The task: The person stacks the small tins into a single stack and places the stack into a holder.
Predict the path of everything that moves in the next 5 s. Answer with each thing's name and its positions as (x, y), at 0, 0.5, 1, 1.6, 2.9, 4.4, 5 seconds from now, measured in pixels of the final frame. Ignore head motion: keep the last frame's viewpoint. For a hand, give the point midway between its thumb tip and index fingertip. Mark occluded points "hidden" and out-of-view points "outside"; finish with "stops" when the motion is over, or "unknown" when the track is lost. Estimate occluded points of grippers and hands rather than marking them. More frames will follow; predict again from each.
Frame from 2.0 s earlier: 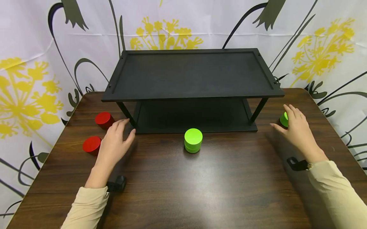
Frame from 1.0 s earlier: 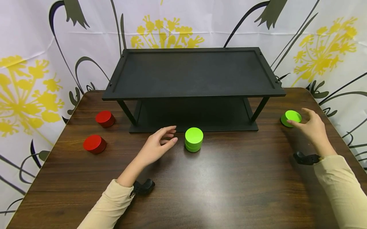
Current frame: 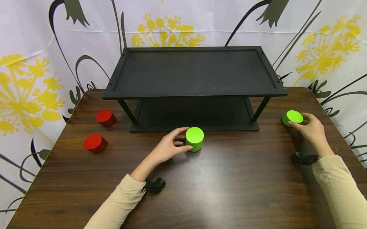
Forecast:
green round tin: (292, 118) (292, 118) (293, 114) (292, 109) (254, 119) (206, 128) (198, 131)
right hand: (286, 117) (286, 117) (286, 113) (284, 107) (248, 119) (200, 127) (192, 130)

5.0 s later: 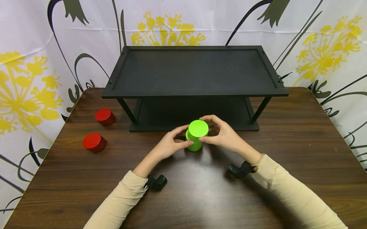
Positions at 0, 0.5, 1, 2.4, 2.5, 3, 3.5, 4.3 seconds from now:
left hand: (185, 133) (184, 133) (185, 133) (167, 128) (163, 127) (143, 125) (122, 124) (99, 127)

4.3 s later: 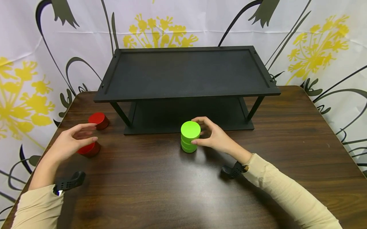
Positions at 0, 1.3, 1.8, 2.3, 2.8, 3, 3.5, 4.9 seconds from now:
red round tin: (89, 148) (88, 147) (88, 146) (97, 142) (119, 137) (129, 135) (146, 129) (181, 124)
left hand: (92, 132) (84, 142) (84, 141) (93, 138) (114, 133) (123, 131) (142, 126) (175, 122)

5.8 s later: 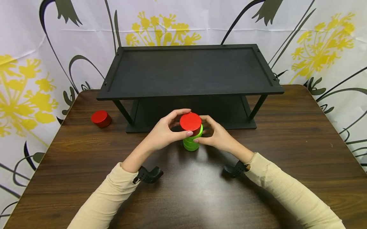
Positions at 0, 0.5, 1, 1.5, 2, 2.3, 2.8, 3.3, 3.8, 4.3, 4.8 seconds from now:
left hand: (184, 122) (185, 122) (186, 121) (185, 121) (177, 120) (165, 120) (140, 118) (117, 118) (99, 117) (87, 115) (89, 117)

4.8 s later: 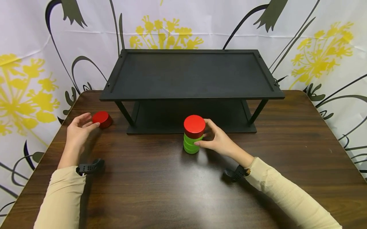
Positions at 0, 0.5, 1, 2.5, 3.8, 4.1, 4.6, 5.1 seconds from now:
red round tin: (102, 120) (102, 119) (105, 119) (79, 105) (97, 83) (103, 81) (124, 84) (151, 94)
left hand: (91, 117) (93, 118) (97, 117) (71, 104) (87, 82) (94, 81) (115, 85) (141, 95)

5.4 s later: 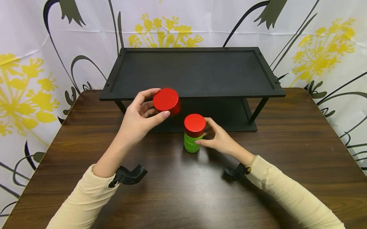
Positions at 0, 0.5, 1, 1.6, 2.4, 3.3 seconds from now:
red round tin: (167, 102) (184, 111) (191, 115) (195, 117) stops
left hand: (157, 102) (174, 111) (183, 114) (185, 115) (181, 115) (160, 120)
right hand: (189, 131) (189, 131) (189, 131) (189, 132) (189, 132) (199, 129)

